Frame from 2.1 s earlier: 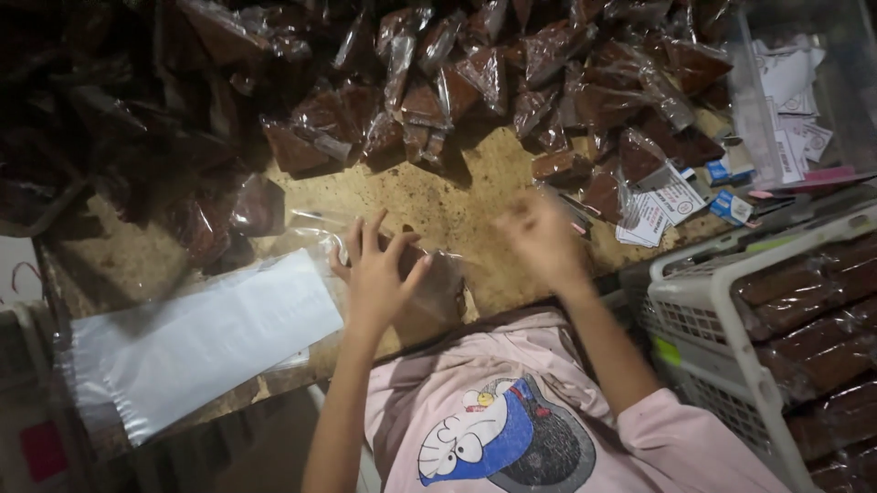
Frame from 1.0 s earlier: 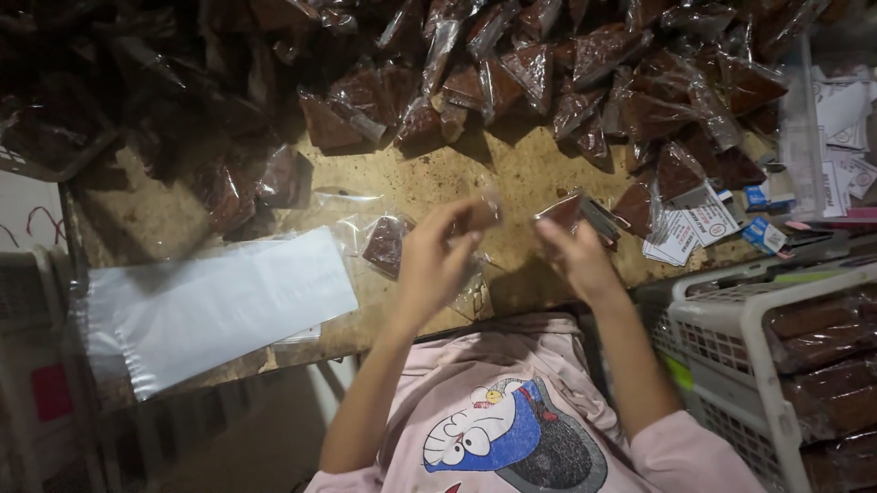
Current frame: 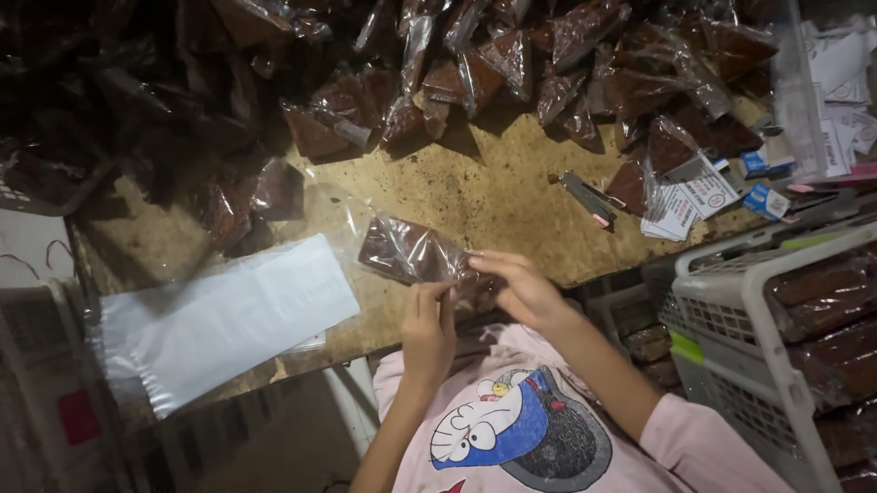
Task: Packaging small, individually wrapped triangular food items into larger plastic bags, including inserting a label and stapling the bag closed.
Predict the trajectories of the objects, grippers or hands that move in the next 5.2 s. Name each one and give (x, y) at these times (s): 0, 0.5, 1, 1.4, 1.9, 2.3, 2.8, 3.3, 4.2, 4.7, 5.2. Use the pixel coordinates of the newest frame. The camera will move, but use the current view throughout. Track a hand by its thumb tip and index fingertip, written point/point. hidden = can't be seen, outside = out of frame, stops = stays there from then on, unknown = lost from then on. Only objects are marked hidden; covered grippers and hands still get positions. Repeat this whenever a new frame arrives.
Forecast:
clear plastic bag of cakes: (418, 255) (415, 245) (408, 246) (416, 251) (416, 251) (408, 244) (411, 238) (405, 235) (409, 212) (414, 225) (405, 215)
white printed paper label: (706, 190) (706, 190) (706, 190) (706, 190) (706, 190) (706, 190) (706, 190) (706, 190) (706, 190) (709, 193) (547, 232)
wrapped brown triangular cake: (480, 283) (464, 251) hidden hidden hidden hidden hidden hidden hidden hidden hidden
wrapped brown triangular cake: (467, 279) (448, 246) hidden hidden hidden hidden hidden hidden hidden hidden hidden
wrapped brown triangular cake: (401, 123) (401, 123) (401, 123) (394, 120) (431, 181) (498, 222) (487, 261) (447, 262) hidden hidden hidden
wrapped brown triangular cake: (443, 82) (443, 82) (443, 82) (438, 85) (504, 187) (522, 221) (510, 264) (462, 269) hidden hidden hidden
left hand: (447, 290)/(451, 288) (463, 274)/(462, 272) (462, 276)/(454, 268) (396, 153)/(392, 110) (401, 177)/(409, 179) (461, 235)/(443, 206) (479, 270)/(449, 228) (463, 283)/(438, 248) (458, 256)/(450, 216) (471, 267)/(456, 231) (480, 268)/(476, 234)
right hand: (470, 261)/(460, 253) (479, 262)/(478, 246) (479, 290)/(456, 256) (445, 127)/(428, 115) (512, 202)/(505, 176) (514, 255)/(533, 185) (496, 294)/(502, 243) (480, 264)/(466, 249) (663, 222)/(693, 210) (699, 202)/(743, 199) (573, 246)/(571, 237)

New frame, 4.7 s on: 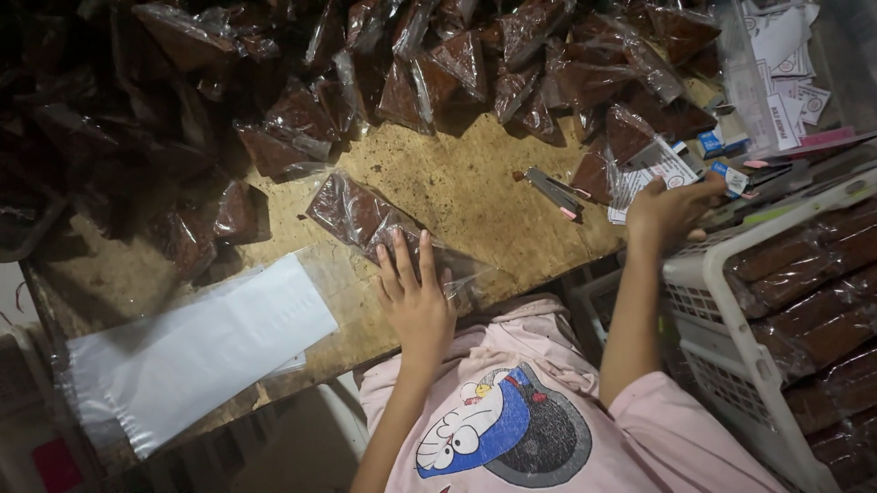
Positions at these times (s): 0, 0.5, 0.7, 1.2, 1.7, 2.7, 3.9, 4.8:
clear plastic bag of cakes: (384, 233) (374, 223) (382, 226) (415, 245) (369, 234) (357, 230) (392, 232) (399, 273)
white printed paper label: (667, 175) (509, 230) (496, 278) (441, 259) (387, 252) hidden (400, 239) (402, 279)
wrapped brown triangular cake: (462, 60) (462, 60) (462, 60) (462, 60) (462, 60) (420, 178) (467, 266) hidden
wrapped brown triangular cake: (434, 85) (434, 85) (434, 85) (434, 85) (434, 85) (383, 243) (452, 256) hidden
left hand: (444, 269)/(425, 235) (454, 270)/(446, 236) (459, 283)/(457, 279) (517, 301)/(513, 300) (401, 246)/(383, 215) (340, 232)/(385, 214) (460, 293)/(458, 288) (477, 302)/(463, 262)
right hand: (663, 184)/(703, 177) (542, 239)/(540, 231) (528, 275)/(520, 265) (478, 274)/(479, 267) (420, 181)/(417, 164) (438, 199)/(401, 178) (465, 279)/(472, 255) (485, 287)/(467, 297)

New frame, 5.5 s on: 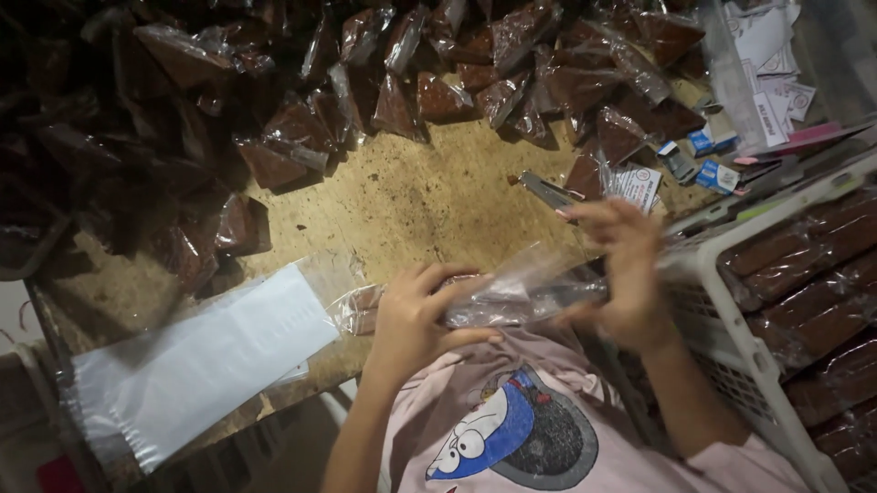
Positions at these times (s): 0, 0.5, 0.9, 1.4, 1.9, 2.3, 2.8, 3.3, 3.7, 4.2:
clear plastic bag of cakes: (466, 301) (467, 297) (488, 323) (506, 296) (495, 298) (507, 297) (513, 280) (513, 274) (499, 257) (459, 229)
metal stapler with pink tips: (550, 193) (550, 193) (550, 193) (550, 193) (550, 193) (551, 194) (596, 246) (605, 256) (635, 207) (534, 218)
left hand: (498, 341)/(490, 284) (473, 302)/(467, 308) (496, 337)/(484, 287) (504, 293)/(507, 290) (510, 277)/(487, 266) (541, 325)/(524, 305) (522, 288)/(515, 268) (555, 313)/(550, 283) (486, 260)/(522, 214) (429, 225)/(430, 215)
right hand: (549, 322)/(608, 194) (534, 270)/(543, 293) (477, 318)/(504, 328) (509, 320)/(502, 237) (505, 284)/(498, 305) (535, 203)/(545, 174) (653, 230)/(595, 238) (618, 265)/(572, 261) (658, 190)/(601, 203) (457, 303)/(485, 212)

